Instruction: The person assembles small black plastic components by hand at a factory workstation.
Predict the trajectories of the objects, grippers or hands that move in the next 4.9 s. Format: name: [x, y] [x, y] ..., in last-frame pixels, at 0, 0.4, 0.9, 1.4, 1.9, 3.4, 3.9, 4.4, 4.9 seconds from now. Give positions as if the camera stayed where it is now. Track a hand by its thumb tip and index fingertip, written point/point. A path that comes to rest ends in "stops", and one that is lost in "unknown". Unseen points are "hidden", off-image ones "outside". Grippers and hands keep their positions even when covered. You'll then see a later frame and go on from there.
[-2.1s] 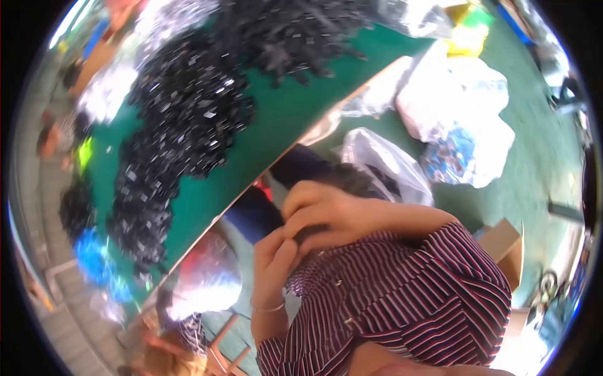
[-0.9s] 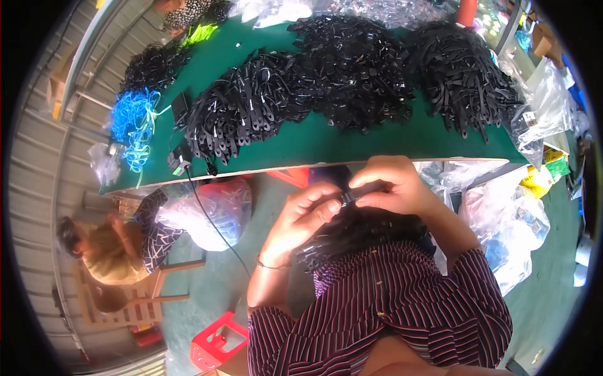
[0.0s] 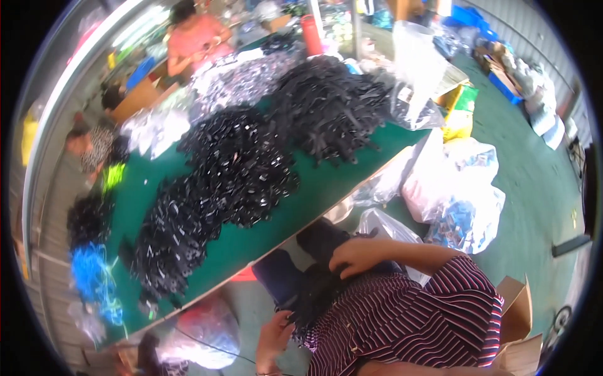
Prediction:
black rubber strap: hidden hidden hidden hidden hidden hidden [283, 194] [296, 208] [292, 225]
black rubber strap: hidden hidden hidden hidden hidden hidden hidden [284, 225] [281, 245]
left hand: [294, 330]/[291, 318] [292, 327]/[282, 314] [273, 323]/[265, 314] [210, 276]/[206, 271] [169, 246]/[164, 243] [158, 219]/[159, 215] [250, 239]/[248, 235] [227, 235]/[220, 226] [223, 242]/[216, 230]
right hand: [344, 277]/[334, 270] [334, 231]/[331, 223] [323, 116]/[316, 107] [311, 106]/[306, 104] [297, 114]/[291, 114] [216, 205]/[207, 219] [281, 202]/[270, 214] [289, 218]/[285, 223] [285, 239]/[283, 243]

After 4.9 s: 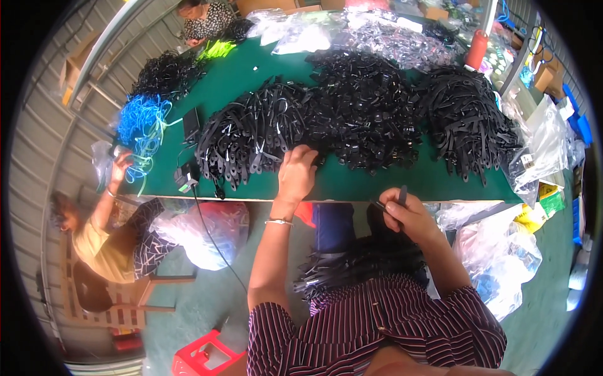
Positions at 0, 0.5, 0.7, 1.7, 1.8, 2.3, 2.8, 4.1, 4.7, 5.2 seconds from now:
black rubber strap: [402, 196] [398, 201] [393, 203] hidden hidden [389, 217] [385, 219] hidden [389, 232] [379, 238]
black rubber strap: [380, 206] [376, 208] [374, 212] [369, 226] [368, 227] [366, 235] [363, 233] [353, 242] [357, 258] [367, 228]
small black plastic buckle: [318, 161] [319, 177] [347, 212] [356, 230] [357, 229] [357, 236] [349, 234] hidden hidden [356, 233]
left hand: [313, 167]/[314, 152] [326, 182]/[326, 179] [335, 207]/[350, 210] [348, 225]/[356, 229] [351, 227]/[354, 228] [351, 232]/[357, 231] [341, 229]/[344, 228] [358, 246]/[348, 236] [342, 256]/[351, 261] [349, 229]/[356, 231]
right hand: [388, 205]/[382, 206] [383, 207]/[379, 210] [376, 209]/[372, 212] [363, 228]/[362, 224] [364, 228]/[365, 223] [379, 227]/[373, 233] [359, 238]/[356, 227] [360, 237]/[366, 242] [369, 252]/[381, 263] [357, 241]/[356, 223]

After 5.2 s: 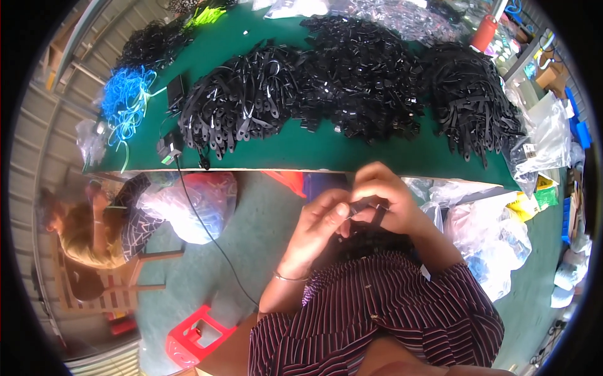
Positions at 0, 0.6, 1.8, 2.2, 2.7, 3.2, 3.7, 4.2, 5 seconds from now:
black rubber strap: [379, 215] [386, 212] hidden [349, 208] [346, 203] [352, 207] [347, 216] [352, 209] [363, 205]
small black plastic buckle: [353, 209] [349, 213] [332, 204] [338, 209] [332, 206] [341, 211] [337, 219] [344, 213] [348, 211]
left hand: [346, 205]/[353, 207] [340, 210]/[349, 213] [333, 208]/[339, 205] [328, 210]/[338, 222] [339, 207]/[339, 206] [335, 209]/[338, 198] [329, 219]/[335, 217] [337, 213]/[344, 210] [339, 210]/[347, 208]
right hand: [354, 217]/[353, 198] [356, 220]/[356, 199] [360, 197]/[357, 195] [352, 203]/[347, 209] [351, 207]/[353, 202] [349, 216]/[347, 203] [348, 223]/[343, 212] [350, 217]/[346, 203] [357, 215]/[357, 200]

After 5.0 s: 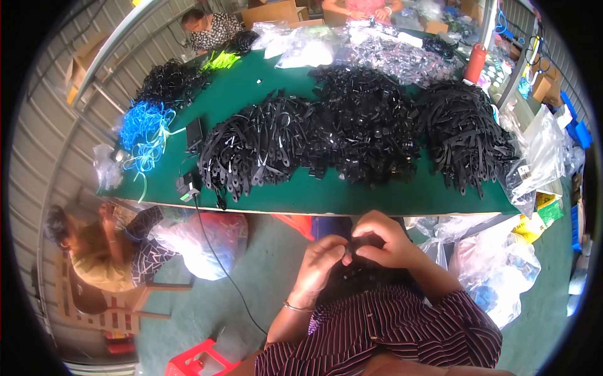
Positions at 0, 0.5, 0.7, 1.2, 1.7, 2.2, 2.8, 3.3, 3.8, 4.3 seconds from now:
right hand: [358, 251]/[358, 237] [363, 244]/[367, 243] [360, 246]/[359, 233] [357, 248]/[355, 234] [359, 253]/[354, 236] [361, 249]/[356, 235] [359, 252]/[356, 237] [359, 258]/[355, 243] [358, 257]/[356, 241] [364, 240]/[364, 231]

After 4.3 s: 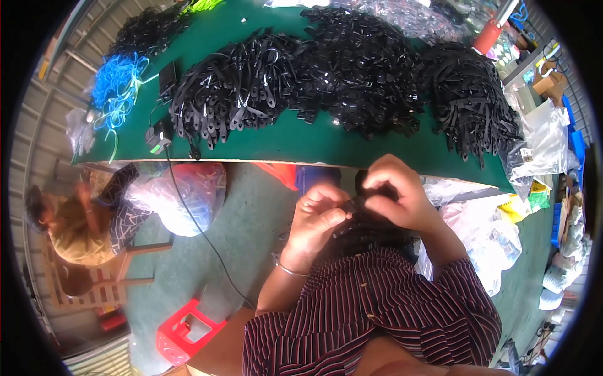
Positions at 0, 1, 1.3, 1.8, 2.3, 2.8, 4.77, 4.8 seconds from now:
black rubber strap: [373, 193] [371, 218] [363, 198] [384, 196] hidden hidden hidden hidden
black rubber strap: hidden [343, 232] [336, 221] [330, 210] hidden hidden hidden hidden
black rubber strap: hidden hidden hidden hidden hidden hidden [335, 132] [348, 146]
left hand: [343, 214]/[341, 200] [350, 217]/[362, 223] [328, 194]/[360, 210] [341, 220]/[344, 204] [319, 249]/[326, 232] [300, 259]/[301, 242] [325, 131]/[328, 127] [336, 146]/[339, 140]
right hand: [366, 200]/[367, 188] [382, 209]/[389, 225] [361, 209]/[366, 200] [378, 208]/[378, 192] [404, 237]/[405, 225] [405, 236]/[408, 229] [362, 117]/[336, 124] [365, 118]/[339, 123]

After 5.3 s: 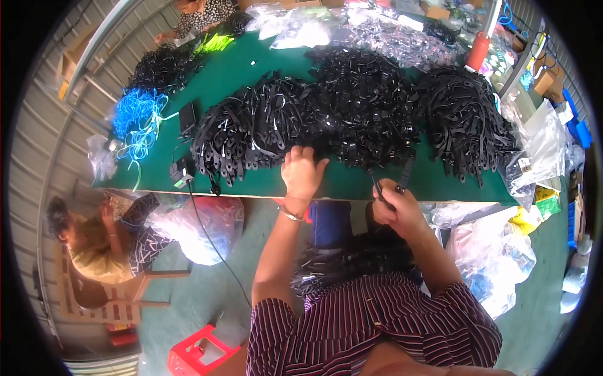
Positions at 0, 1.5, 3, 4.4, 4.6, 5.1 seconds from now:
black rubber strap: [405, 176] [383, 203] [387, 223] hidden hidden [371, 238]
black rubber strap: [379, 191] [358, 223] [362, 232] [350, 233] [351, 231] [346, 237]
left hand: [321, 160]/[312, 154] [337, 218]/[352, 222] [345, 229]/[346, 228] [345, 237]/[344, 225] [346, 237]/[344, 220] [351, 242]/[348, 231]
right hand: [388, 188]/[377, 194] [363, 221]/[360, 226] [366, 229]/[368, 232] [351, 244]/[350, 230] [354, 239]/[351, 226] [355, 235]/[363, 239]

